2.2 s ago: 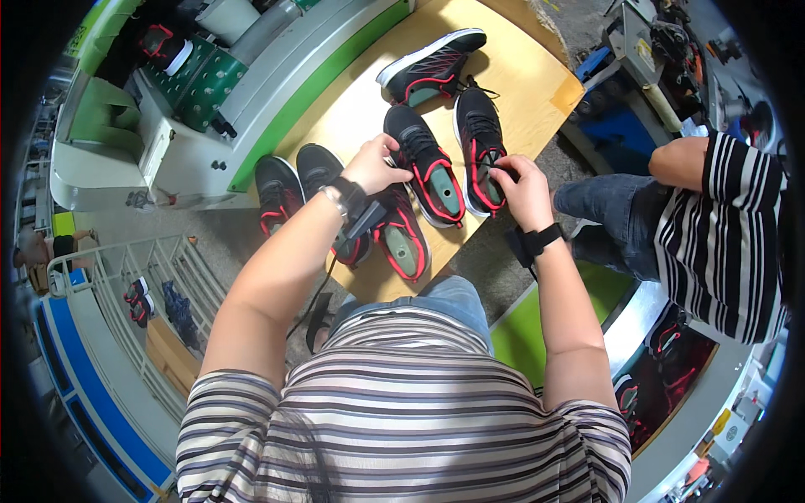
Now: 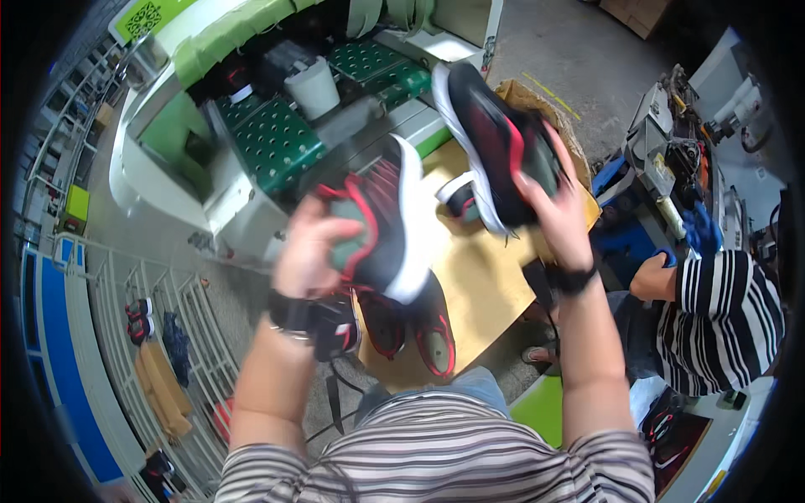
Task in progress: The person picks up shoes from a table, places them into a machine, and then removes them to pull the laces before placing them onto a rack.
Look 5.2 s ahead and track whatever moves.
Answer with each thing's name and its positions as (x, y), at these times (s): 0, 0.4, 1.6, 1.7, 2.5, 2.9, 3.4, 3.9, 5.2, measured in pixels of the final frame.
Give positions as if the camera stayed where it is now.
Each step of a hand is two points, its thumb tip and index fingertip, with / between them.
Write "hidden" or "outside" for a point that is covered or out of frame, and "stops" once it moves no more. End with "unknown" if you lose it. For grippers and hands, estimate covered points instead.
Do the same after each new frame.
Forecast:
black sneaker with red trim: (377, 220) hidden (274, 104) (274, 104) (274, 104) (274, 104) hidden hidden hidden
black sneaker with red trim: (497, 145) (361, 57) (361, 57) hidden hidden hidden hidden hidden hidden
black sneaker with red trim: (460, 199) (460, 199) (491, 246) (462, 255) (459, 263) (458, 263) (462, 270) (457, 282) hidden
black sneaker with red trim: hidden (522, 160) (522, 160) (522, 160) (499, 249) (497, 245) (499, 250) (507, 249) hidden
black sneaker with red trim: hidden hidden hidden hidden hidden hidden (467, 177) (467, 177) (487, 252)
left hand: (363, 220)/(355, 188) (267, 91)/(232, 69) (440, 234)/(433, 233) (457, 237)/(440, 231) (464, 288)/(473, 276) (472, 283)/(463, 270) (459, 261)/(459, 241) (447, 281)/(433, 242) (362, 307)/(360, 283)
right hand: (522, 177)/(543, 128) (372, 87)/(390, 51) (501, 297)/(528, 265) (470, 303)/(492, 271) (523, 273)/(522, 266) (496, 268)/(510, 248) (507, 266)/(515, 250) (523, 270)/(539, 248) (484, 267)/(509, 234)

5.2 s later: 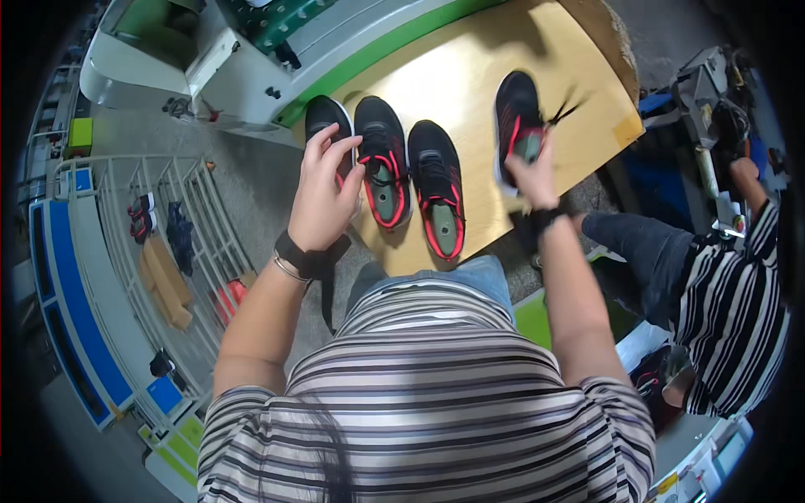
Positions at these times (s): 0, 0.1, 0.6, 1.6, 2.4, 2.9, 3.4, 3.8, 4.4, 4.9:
black sneaker with red trim: (436, 189) (436, 189) (436, 189) (436, 189) (437, 183) outside outside hidden hidden hidden
black sneaker with red trim: (518, 131) (502, 179) (501, 196) (492, 175) outside outside outside hidden hidden hidden
black sneaker with red trim: hidden hidden hidden (461, 76) (461, 76) (461, 76) (484, 62) (488, 147) (455, 201) (462, 205)
left hand: (361, 171)/(361, 142) (382, 169)/(384, 142) (455, 186)/(460, 163) (517, 239)/(482, 175) outside (343, 42)/(271, 20) (324, 235)/(315, 213) (382, 197)/(380, 164) (360, 247)/(363, 229) (436, 230)/(445, 209)
right hand: (511, 150)/(544, 120) (491, 217)/(524, 189) (509, 228)/(512, 224) (507, 207)/(509, 194) (438, 226)/(461, 182) outside (425, 108)/(462, 50) (479, 181)/(515, 143) (481, 194)/(491, 187) (486, 209)/(482, 197)

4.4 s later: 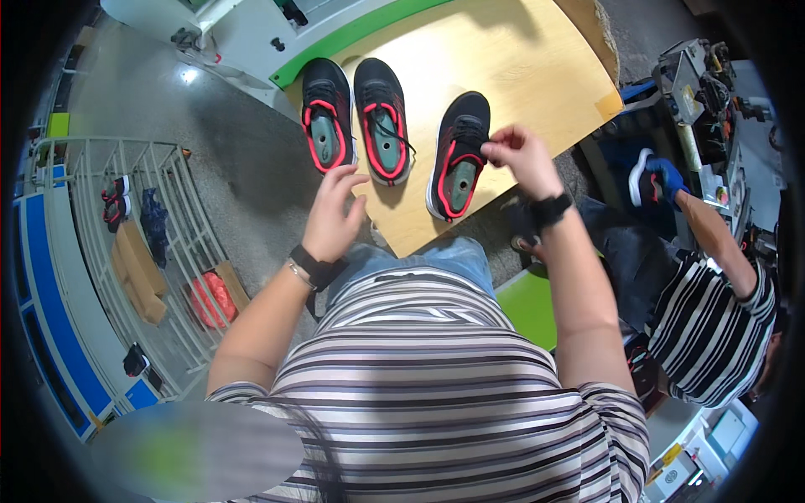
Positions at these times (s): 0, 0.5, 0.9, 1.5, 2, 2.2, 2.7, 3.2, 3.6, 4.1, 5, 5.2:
black sneaker with red trim: (459, 155) (469, 154) (468, 138) (480, 152) (394, 190) (254, 200) (250, 275) (268, 253) (272, 252) (277, 236) (282, 247) (278, 248)
left hand: (361, 199)/(366, 179) (443, 179)/(451, 158) (491, 159)/(468, 130) (503, 187)/(512, 158) (383, 223)/(374, 141) (246, 239)/(208, 190) (242, 286)/(221, 268) (261, 261)/(236, 240) (265, 258)/(239, 237) (271, 245)/(245, 222) (274, 253)/(248, 232) (275, 252)/(250, 231)
right hand: (484, 149)/(492, 143) (488, 164)/(485, 152) (504, 189)/(501, 171) (546, 113)/(541, 108) (489, 156)/(485, 146) (417, 136)/(417, 129) (400, 94)/(400, 80) (403, 113)/(406, 106) (401, 118)/(405, 116) (456, 112)/(459, 94) (407, 108)/(415, 104) (410, 121)/(421, 110)

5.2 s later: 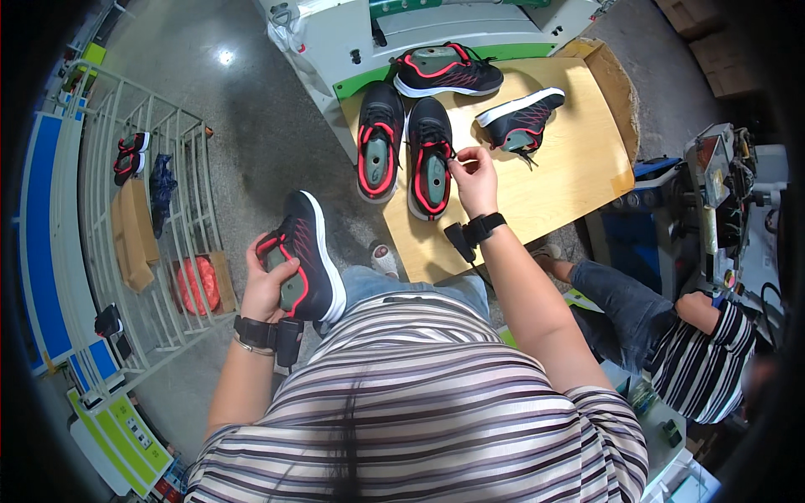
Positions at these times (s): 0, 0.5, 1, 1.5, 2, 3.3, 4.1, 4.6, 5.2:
black sneaker with red trim: (380, 141) (380, 141) (380, 141) (380, 141) (384, 134) (398, 128) stops
black sneaker with red trim: (429, 157) (432, 152) outside outside hidden hidden hidden hidden hidden
black sneaker with red trim: (302, 258) (310, 210) outside outside outside hidden hidden hidden hidden
black sneaker with red trim: (519, 121) (519, 121) (519, 121) (519, 121) (513, 135) (484, 153) (471, 151) (459, 154) (460, 154)
black sneaker with red trim: hidden hidden hidden (582, 126) (582, 126) (533, 208) (538, 200) (550, 191) (550, 191)
left hand: (296, 261)/(272, 234) (298, 221)/(269, 185) outside (417, 16)/outside (396, 169)/(352, 135) (474, 151)/(480, 133) (460, 183)/(477, 172) (442, 155)/(449, 149) (448, 152)/(451, 144)
right hand: (451, 163)/(462, 155) (424, 182)/(457, 135) outside (504, 42)/(554, 23) (483, 185)/(536, 149) (516, 183)/(512, 166) (546, 201)/(550, 197) (513, 175)/(504, 158) (466, 150)/(462, 148)

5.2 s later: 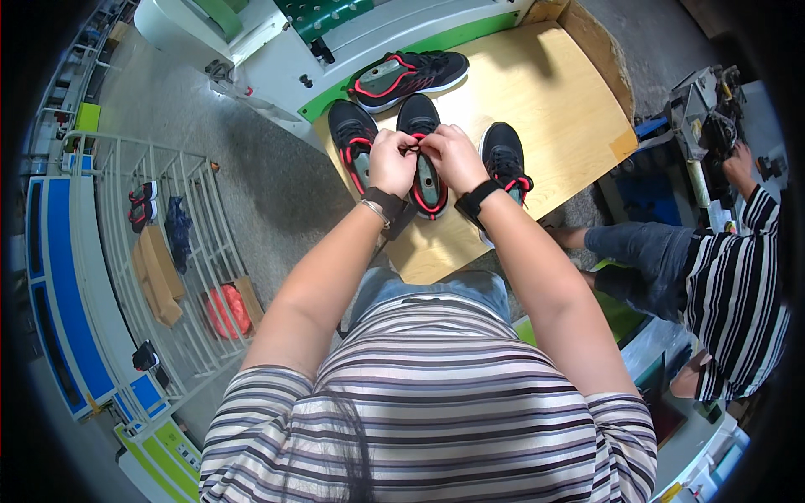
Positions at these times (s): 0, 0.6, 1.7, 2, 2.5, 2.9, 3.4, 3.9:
black sneaker with red trim: (353, 142) (353, 142) (353, 142) (353, 142) (366, 149) (386, 170) (381, 176) (381, 176)
black sneaker with red trim: (423, 153) (424, 156) outside outside hidden hidden hidden hidden
black sneaker with red trim: (504, 170) (499, 185) outside outside hidden hidden hidden hidden
black sneaker with red trim: hidden hidden (566, 16) (566, 16) (496, 152) (470, 200) (468, 201) (470, 188)
left hand: (414, 153)/(415, 145) (416, 159)/(415, 152) outside (340, 38)/(286, 8) (373, 166)/(326, 156) (404, 200)/(363, 161) (438, 202)/(437, 166) (492, 240)/(488, 180)
right hand: (428, 148)/(425, 147) (493, 168)/(507, 174) outside (488, 5)/outside (492, 176)/(519, 147) (485, 168)/(487, 147) (484, 230)/(480, 217) (491, 219)/(491, 201)

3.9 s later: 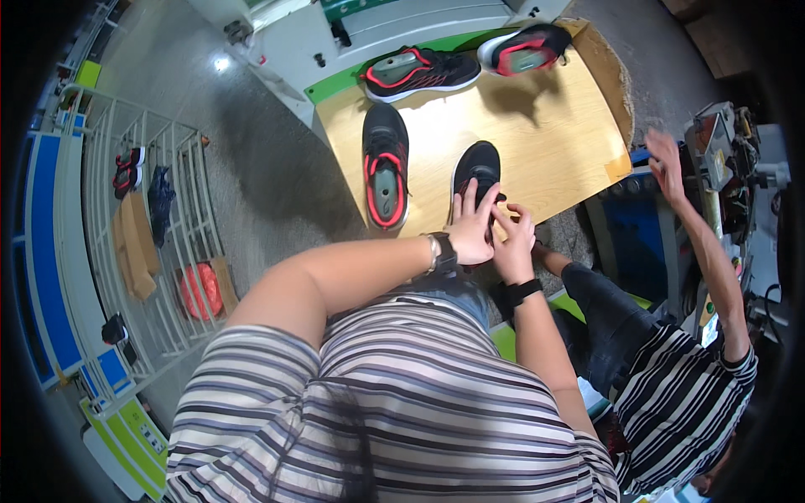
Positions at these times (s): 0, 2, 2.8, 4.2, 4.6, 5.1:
black sneaker with red trim: (419, 73) (421, 63) (385, 160) (374, 183) (385, 173) (382, 176)
black sneaker with red trim: (475, 189) outside hidden hidden hidden hidden
black sneaker with red trim: (526, 50) (548, 82) (452, 159) (424, 177) (432, 179) (432, 179)
small black sneaker with red laces: hidden hidden (544, 104) (544, 104) (544, 104) (552, 151)
left hand: (489, 246)/(493, 183) (400, 77)/(404, 31) (386, 207)/(354, 153) (378, 176)/(363, 158) (383, 228)/(343, 161) (392, 217)/(360, 173)
right hand: (491, 224)/(493, 206) (503, 106)/(517, 108) (445, 196)/(480, 173) (434, 179)/(444, 174) (489, 99)/(508, 74) (536, 151)/(568, 143)

